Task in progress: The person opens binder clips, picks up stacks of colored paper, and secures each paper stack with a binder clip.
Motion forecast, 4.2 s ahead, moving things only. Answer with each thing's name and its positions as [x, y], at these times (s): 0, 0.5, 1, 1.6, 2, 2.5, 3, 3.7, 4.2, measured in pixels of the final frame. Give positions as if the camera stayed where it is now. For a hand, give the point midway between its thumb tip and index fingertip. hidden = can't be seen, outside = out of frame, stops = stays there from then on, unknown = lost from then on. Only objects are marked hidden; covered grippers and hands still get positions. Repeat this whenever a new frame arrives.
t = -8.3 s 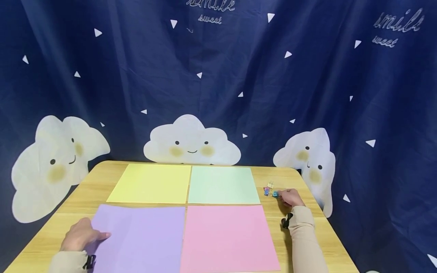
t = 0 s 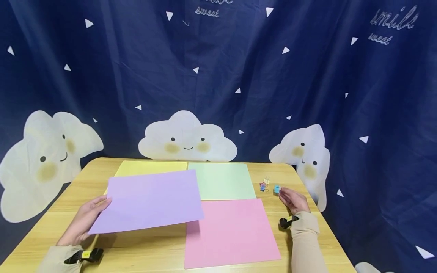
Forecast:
purple paper stack: [150, 200] [157, 195] [164, 192] [172, 192] [173, 192] stops
teal binder clip: [277, 190] [277, 190] [277, 190] [277, 190] [277, 190] [273, 185] [267, 182] [248, 180] [238, 182]
left hand: [109, 199] [116, 191] [124, 187] [132, 186] [133, 186] [133, 186] [134, 186] stops
right hand: [281, 190] [282, 190] [282, 190] [282, 190] [281, 189] [278, 186] [271, 182] [251, 179] [242, 181]

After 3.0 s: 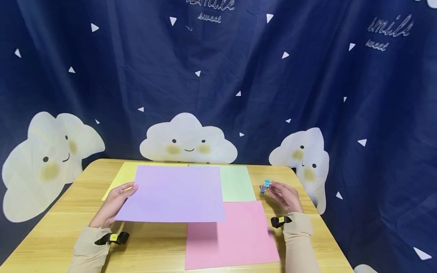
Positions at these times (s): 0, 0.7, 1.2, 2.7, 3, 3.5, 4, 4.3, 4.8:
teal binder clip: [267, 184] [248, 182] [238, 184] [229, 187] stops
left hand: [136, 186] [137, 186] [138, 186] [143, 187] stops
right hand: [271, 184] [251, 181] [242, 182] [240, 188] stops

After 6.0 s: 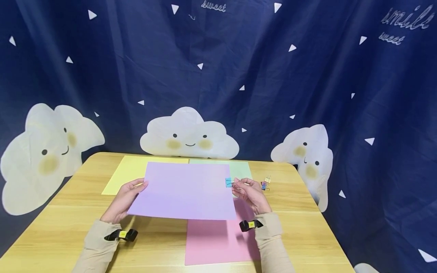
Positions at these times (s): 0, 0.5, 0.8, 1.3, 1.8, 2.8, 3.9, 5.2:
purple paper stack: [185, 190] [186, 188] [185, 188] [186, 188] [188, 192] [193, 191] [193, 193] [174, 200]
teal binder clip: [229, 182] [229, 181] [229, 181] [229, 181] [231, 182] [234, 181] [233, 181] [217, 186]
left hand: [146, 183] [146, 183] [147, 183] [148, 183] [148, 183] [151, 185] [149, 187] [130, 194]
right hand: [236, 183] [231, 180] [229, 181] [228, 181] [228, 182] [232, 182] [231, 183] [215, 187]

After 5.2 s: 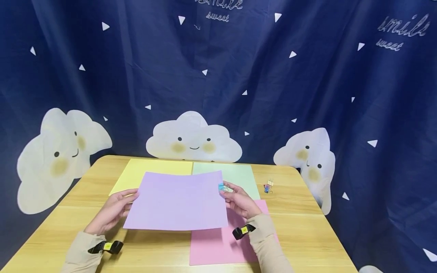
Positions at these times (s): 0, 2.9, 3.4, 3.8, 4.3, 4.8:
purple paper stack: [179, 201] [146, 228] [142, 230] stops
teal binder clip: [221, 187] [193, 214] [190, 216] stops
right hand: [219, 188] [195, 211] [193, 213] stops

